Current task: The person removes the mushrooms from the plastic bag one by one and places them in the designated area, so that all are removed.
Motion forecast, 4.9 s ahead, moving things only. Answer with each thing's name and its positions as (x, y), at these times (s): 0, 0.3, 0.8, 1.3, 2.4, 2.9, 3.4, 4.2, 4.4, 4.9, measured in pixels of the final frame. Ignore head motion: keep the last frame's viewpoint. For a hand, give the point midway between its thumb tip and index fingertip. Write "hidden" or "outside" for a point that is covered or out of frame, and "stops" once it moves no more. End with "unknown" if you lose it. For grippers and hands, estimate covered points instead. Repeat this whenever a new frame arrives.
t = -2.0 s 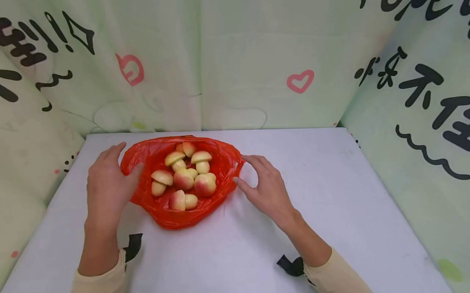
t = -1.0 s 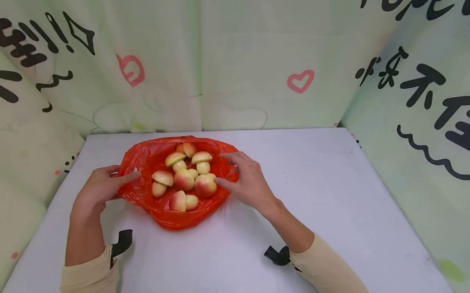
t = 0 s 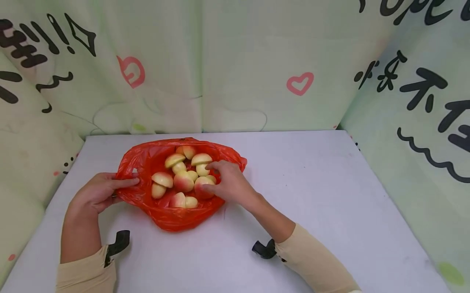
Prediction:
pink-capped toy mushroom: (205, 187) (205, 187) (205, 186) (206, 186) (209, 179) (216, 173) (224, 170) (239, 160) (243, 157) (256, 150)
right hand: (212, 177) (211, 179) (211, 182) (212, 184) (214, 178) (222, 172) (230, 169) (244, 158) (249, 155) (262, 147)

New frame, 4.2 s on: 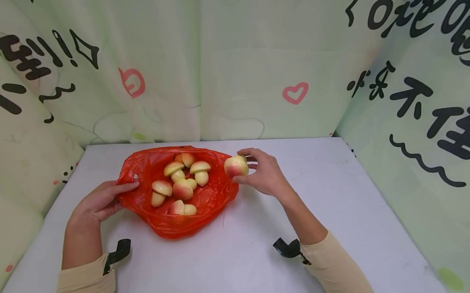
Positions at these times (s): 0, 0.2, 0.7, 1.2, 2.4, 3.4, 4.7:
pink-capped toy mushroom: (236, 167) (241, 164) (254, 157) (256, 161) (257, 170) stops
right hand: (242, 165) (247, 162) (259, 155) (261, 159) (261, 167) (262, 164) (256, 148)

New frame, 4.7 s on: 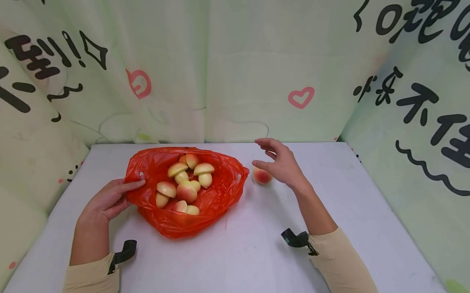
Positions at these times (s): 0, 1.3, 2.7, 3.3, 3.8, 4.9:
right hand: (260, 151) (228, 158) (210, 170) stops

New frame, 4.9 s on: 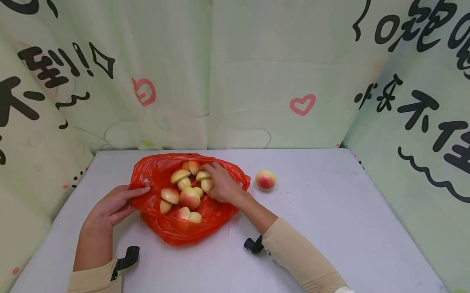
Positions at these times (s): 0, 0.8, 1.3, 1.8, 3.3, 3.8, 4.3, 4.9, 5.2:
pink-capped toy mushroom: (206, 181) (204, 179) (205, 177) (216, 170) (259, 162) (269, 163) (279, 166) (287, 172) (287, 173)
right hand: (211, 179) (210, 177) (210, 175) (220, 170) (262, 162) (271, 163) (281, 166) (290, 171) (291, 174)

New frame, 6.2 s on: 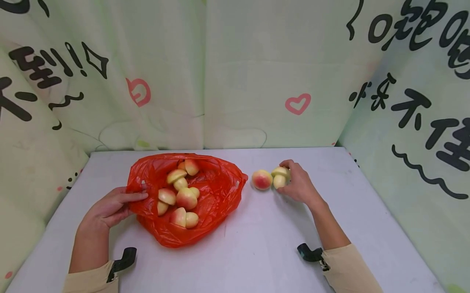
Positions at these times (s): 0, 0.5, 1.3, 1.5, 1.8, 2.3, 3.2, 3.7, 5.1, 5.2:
right hand: (284, 177) (284, 178) (285, 176) (283, 174) (271, 173) (248, 174) (217, 187) (206, 191) (194, 196) (194, 196)

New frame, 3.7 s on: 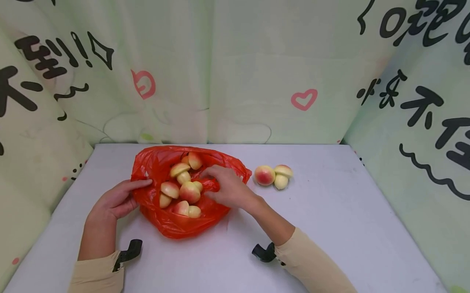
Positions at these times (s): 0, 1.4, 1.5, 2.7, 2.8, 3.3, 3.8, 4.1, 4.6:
pink-capped toy mushroom: (191, 191) (190, 191) (190, 191) (197, 185) (198, 185) (202, 185) (208, 186) (213, 184) (230, 180)
right hand: (209, 185) (197, 190) (197, 190) (203, 186) (204, 186) (208, 185) (212, 186) (218, 185) (234, 181)

